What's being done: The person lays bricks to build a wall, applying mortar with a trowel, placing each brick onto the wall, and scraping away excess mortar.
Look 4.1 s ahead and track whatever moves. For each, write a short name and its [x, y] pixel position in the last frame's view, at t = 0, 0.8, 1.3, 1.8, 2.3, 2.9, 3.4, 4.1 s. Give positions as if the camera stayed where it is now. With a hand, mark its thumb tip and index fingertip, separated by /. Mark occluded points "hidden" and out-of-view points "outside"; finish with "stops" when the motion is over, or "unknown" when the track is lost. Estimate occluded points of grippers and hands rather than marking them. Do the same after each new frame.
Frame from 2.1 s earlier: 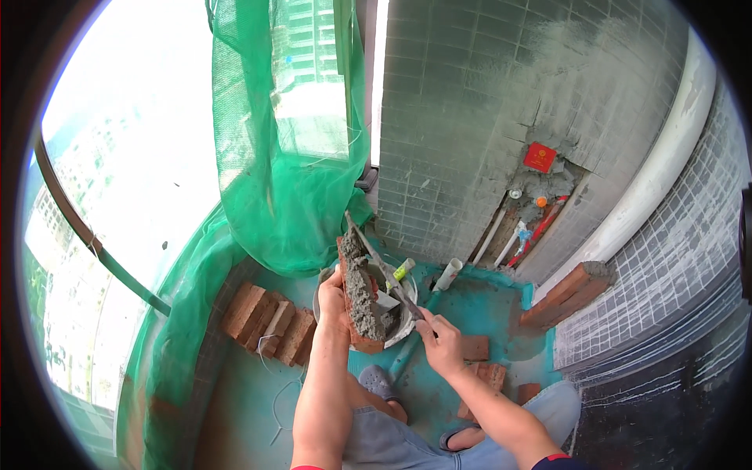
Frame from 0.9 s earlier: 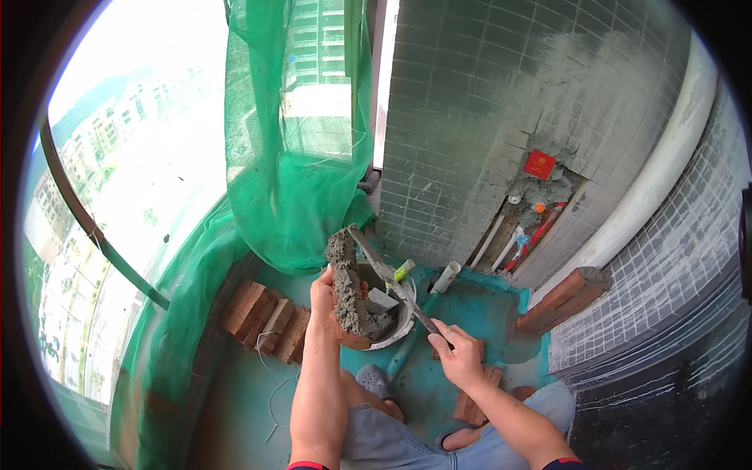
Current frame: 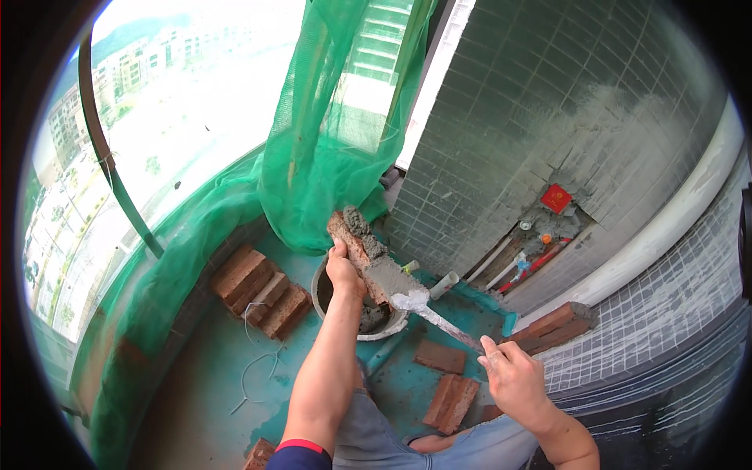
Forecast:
long-handled metal trowel: [418, 305] [408, 267] [434, 282] [435, 255] [453, 268] [432, 343] [544, 381] [544, 426]
narrow red brick: [361, 258] [381, 266] [377, 266] [396, 277] [391, 273] [375, 266] [490, 279] [613, 298]
left hand: [334, 238]/[346, 235] [350, 240]/[364, 232] [346, 239]/[362, 233] [369, 244]/[385, 241] [369, 244]/[386, 239] [361, 244]/[381, 243] [480, 247]/[494, 246] [618, 291]/[619, 276]
right hand: [483, 363]/[485, 342] [465, 314]/[466, 294] [499, 334]/[501, 312] [485, 300]/[484, 280] [491, 328]/[494, 310] [463, 405]/[468, 391] [521, 434]/[515, 425] [526, 464]/outside

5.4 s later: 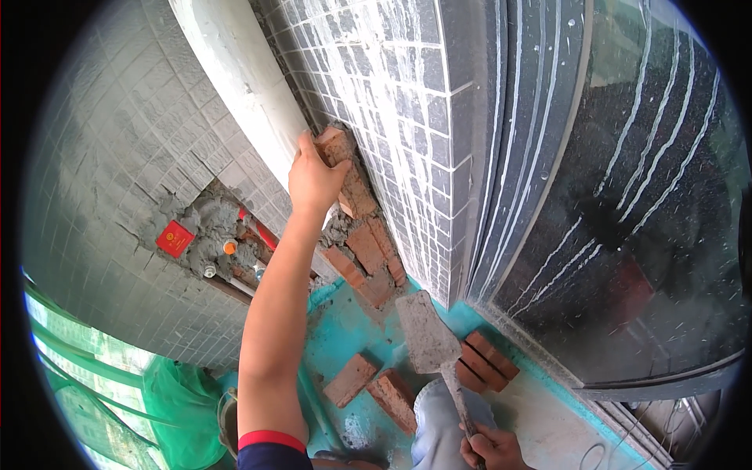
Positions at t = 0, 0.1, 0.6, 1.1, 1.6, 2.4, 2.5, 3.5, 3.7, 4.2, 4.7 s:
long-handled metal trowel: [448, 370] [446, 370] [428, 309] [391, 284] [370, 267] [361, 256] [349, 260] [406, 275] [399, 269] [373, 289] [294, 366]
narrow red brick: [348, 174] [347, 174] [353, 193] [350, 193] [354, 191] [350, 173] stops
left hand: [347, 163]/[317, 148] [344, 160]/[314, 140] [345, 162]/[318, 143] [352, 163]/[323, 141] [345, 158]/[320, 139] [343, 161]/[320, 144] [345, 161]/[320, 141] [325, 228]/[304, 199] [319, 385]/[309, 375] [317, 411]/[308, 401] [357, 429]/[353, 423]
right hand: [479, 433]/[471, 452] [478, 431]/[470, 451] [471, 390]/[468, 374] [434, 328]/[437, 307] [404, 318]/[403, 291] [393, 314]/[393, 286] [388, 315]/[388, 286] [414, 310]/[413, 319] [404, 299]/[404, 304] [371, 311]/[371, 320] [318, 401]/[310, 390]

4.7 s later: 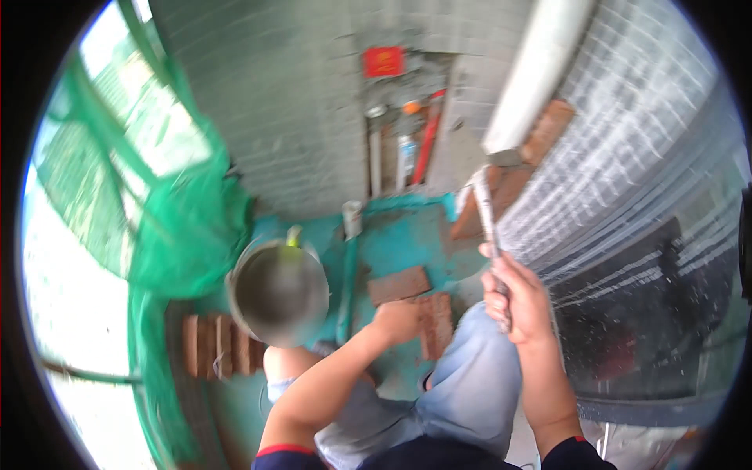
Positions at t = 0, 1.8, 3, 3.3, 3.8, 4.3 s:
long-handled metal trowel: [486, 223] [504, 243] [292, 301] [290, 321] [283, 292] [267, 260]
wide red brick: [398, 286] [378, 284] [171, 328] [160, 330] [177, 326] [219, 300]
left hand: [415, 327]/[410, 321] [347, 283]/[366, 276] [155, 330]/[181, 310] [146, 337]/[162, 308] [157, 333]/[167, 309] [190, 294]/[211, 272]
right hand: [494, 263]/[478, 252] [510, 267]/[494, 272] [315, 304]/[324, 305] [308, 312]/[321, 312] [316, 303]/[325, 322] [313, 289]/[318, 275]

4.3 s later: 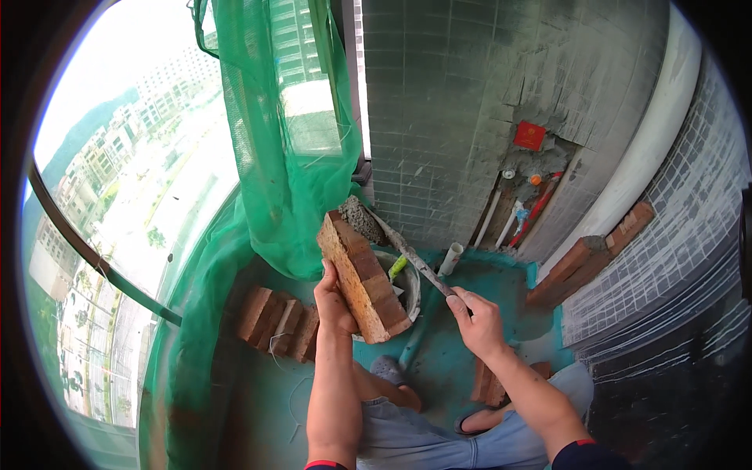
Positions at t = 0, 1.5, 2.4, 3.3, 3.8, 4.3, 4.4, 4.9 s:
long-handled metal trowel: [417, 262] [425, 306] [377, 325] [422, 288] [423, 258] [411, 288] [425, 281] [410, 256]
wide red brick: [362, 277] [347, 275] [304, 277] [339, 268] [341, 270] [344, 273] [344, 271] [364, 277]
left hand: [321, 261]/[351, 252] [314, 264]/[337, 260] [276, 272]/[299, 262] [309, 257]/[334, 246] [308, 260]/[336, 253] [319, 262]/[341, 254] [320, 261]/[344, 259] [341, 262]/[376, 270]
right hand: [452, 298]/[453, 289] [469, 323]/[471, 310] [399, 323]/[409, 332] [478, 307]/[478, 297] [459, 298]/[454, 291] [452, 324]/[452, 311] [460, 322]/[460, 309] [450, 293]/[451, 278]

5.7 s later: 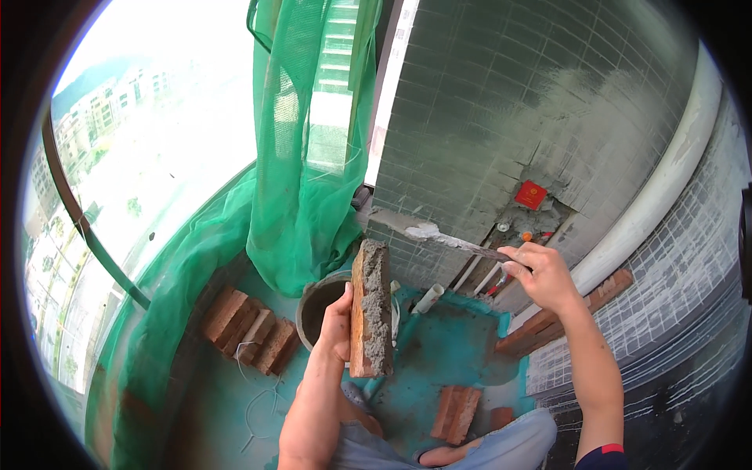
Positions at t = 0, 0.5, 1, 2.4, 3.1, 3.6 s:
long-handled metal trowel: [439, 237] [395, 295] [436, 301] [419, 326] [434, 340] [445, 268]
wide red brick: [370, 308] [384, 310] [377, 306] [356, 293] [351, 293] [377, 284]
left hand: [346, 282]/[376, 289] [363, 294]/[386, 295] [351, 284]/[376, 288] [326, 280]/[347, 273] [322, 279]/[346, 271] [342, 275]/[367, 266]
right hand: [507, 268]/[503, 253] [479, 298]/[473, 282] [522, 283]/[509, 270] [488, 361]/[486, 340] [450, 395]/[449, 382] [403, 327]/[414, 314]

